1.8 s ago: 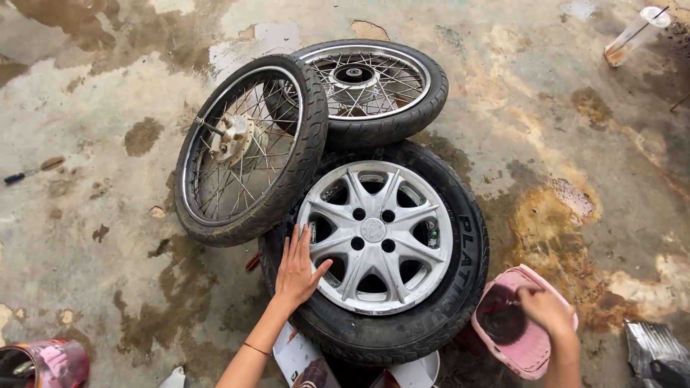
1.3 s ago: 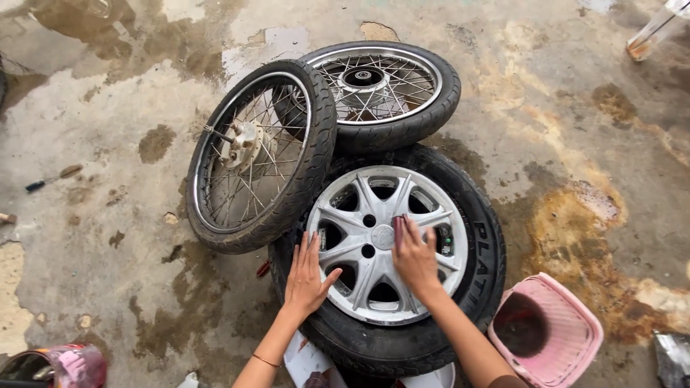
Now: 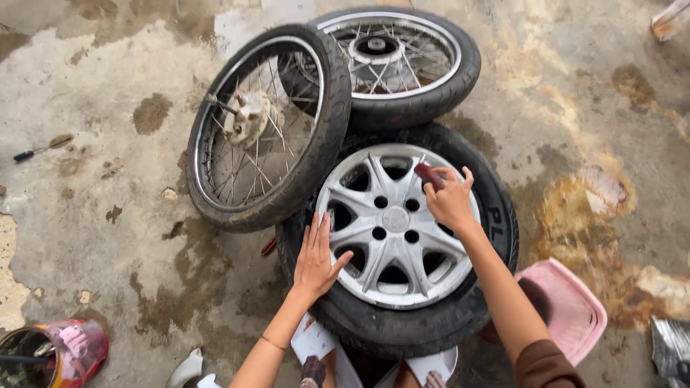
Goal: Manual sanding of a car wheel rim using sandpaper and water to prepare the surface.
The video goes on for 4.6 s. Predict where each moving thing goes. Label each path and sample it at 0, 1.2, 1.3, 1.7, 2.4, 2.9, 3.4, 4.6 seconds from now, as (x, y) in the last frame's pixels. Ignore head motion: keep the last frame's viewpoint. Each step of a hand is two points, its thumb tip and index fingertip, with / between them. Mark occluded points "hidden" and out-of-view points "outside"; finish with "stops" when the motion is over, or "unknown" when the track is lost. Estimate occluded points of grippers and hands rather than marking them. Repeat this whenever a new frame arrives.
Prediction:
folded maroon sandpaper: (429, 176) (402, 173) (392, 167) (393, 201) (401, 223) (380, 244) (382, 247) (362, 283)
right hand: (426, 189)/(425, 188) (397, 185)/(396, 170) (387, 182)/(386, 164) (395, 216)/(385, 188) (403, 229)/(399, 217) (376, 251)/(371, 229) (375, 256)/(372, 233) (357, 286)/(359, 269)

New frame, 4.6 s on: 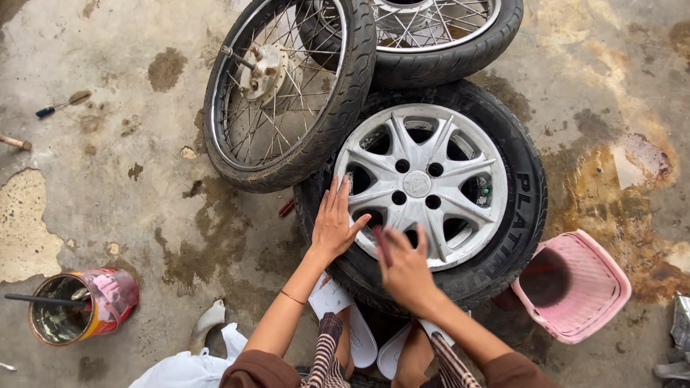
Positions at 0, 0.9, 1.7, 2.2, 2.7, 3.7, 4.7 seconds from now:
folded maroon sandpaper: (382, 245) (389, 235) (443, 269) (445, 229) (454, 252) (525, 250) (460, 243)
right hand: (376, 247)/(379, 231) (387, 239)/(389, 232) (439, 276)/(438, 262) (441, 234)/(438, 224) (467, 257)/(468, 256) (519, 258)/(529, 250) (452, 250)/(450, 233)

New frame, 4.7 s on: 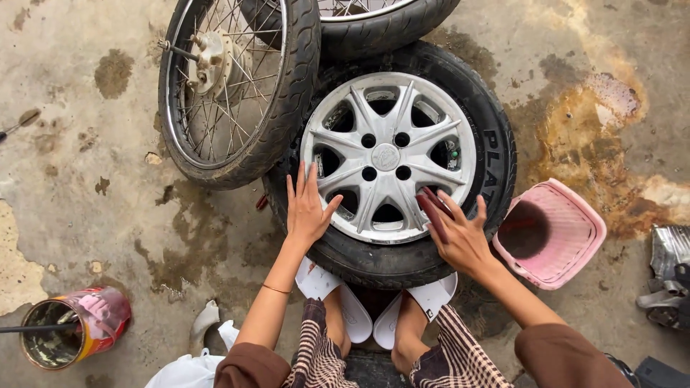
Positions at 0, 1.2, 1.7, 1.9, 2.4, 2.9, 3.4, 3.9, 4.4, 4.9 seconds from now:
folded maroon sandpaper: (433, 213) (453, 178) (429, 164) (431, 171) (414, 168) (459, 142) (434, 158) (460, 137) (481, 170) (522, 227)
right hand: (426, 222)/(423, 205) (450, 188)/(441, 167) (427, 173)/(416, 163) (429, 181)/(419, 168) (410, 176)/(410, 162) (448, 150)/(453, 148) (437, 162)/(427, 145) (457, 143)/(458, 126) (492, 161)/(490, 164) (513, 221)/(516, 229)

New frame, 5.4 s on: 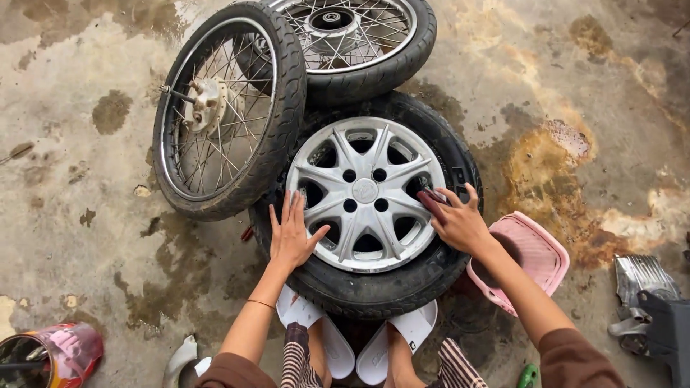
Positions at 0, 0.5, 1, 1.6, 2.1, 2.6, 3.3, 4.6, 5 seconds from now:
folded maroon sandpaper: (431, 204) (435, 194) (427, 183) (425, 179) (424, 186) (427, 195) (425, 188) (425, 196) (478, 194)
right hand: (435, 214)/(428, 202) (439, 188)/(443, 192) (426, 191)/(428, 184) (425, 184)/(428, 177) (431, 191)/(422, 185) (440, 208)/(423, 195) (431, 200)/(424, 191) (425, 204)/(433, 203) (480, 206)/(468, 197)

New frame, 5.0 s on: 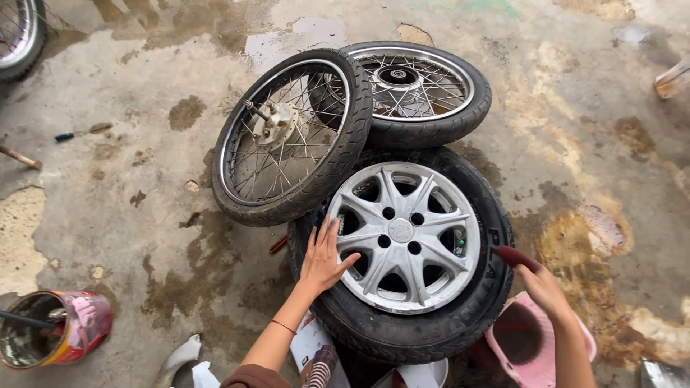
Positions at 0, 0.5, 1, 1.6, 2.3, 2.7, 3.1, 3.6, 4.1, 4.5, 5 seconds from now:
folded maroon sandpaper: (517, 259) (516, 353) (516, 347) (516, 338) (526, 321) (478, 241) (464, 229) (460, 233) (451, 234) (454, 247) (494, 247)
right hand: (519, 270)/(506, 259) (514, 342)/(517, 354) (526, 341)/(534, 334) (519, 334)/(520, 344) (538, 327)/(534, 335) (481, 256)/(476, 243) (464, 237)/(462, 233) (458, 237)/(460, 233) (451, 243)/(452, 240) (453, 253)/(453, 251) (499, 255)/(497, 255)

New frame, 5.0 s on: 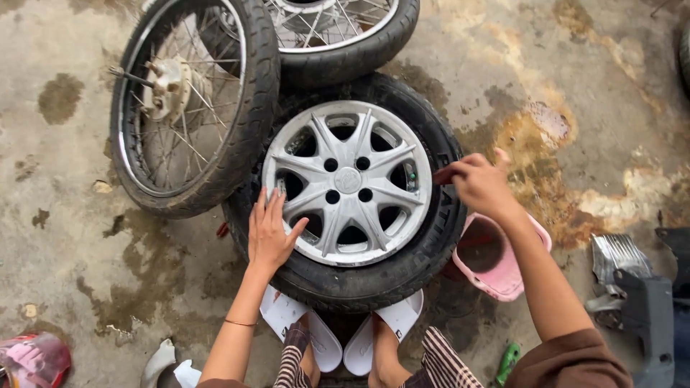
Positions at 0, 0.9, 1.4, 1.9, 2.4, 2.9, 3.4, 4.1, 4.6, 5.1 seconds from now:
folded maroon sandpaper: (445, 175) (446, 192) (407, 176) (402, 184) (423, 172) (483, 239) (453, 183) (409, 172) (510, 202) (489, 230)
right hand: (452, 182)/(450, 182) (446, 203)/(443, 194) (400, 174)/(414, 190) (395, 179)/(406, 186) (431, 159)/(436, 181) (480, 235)/(488, 239) (453, 189)/(454, 187) (403, 180)/(409, 187) (497, 200)/(504, 205) (491, 229)/(499, 243)

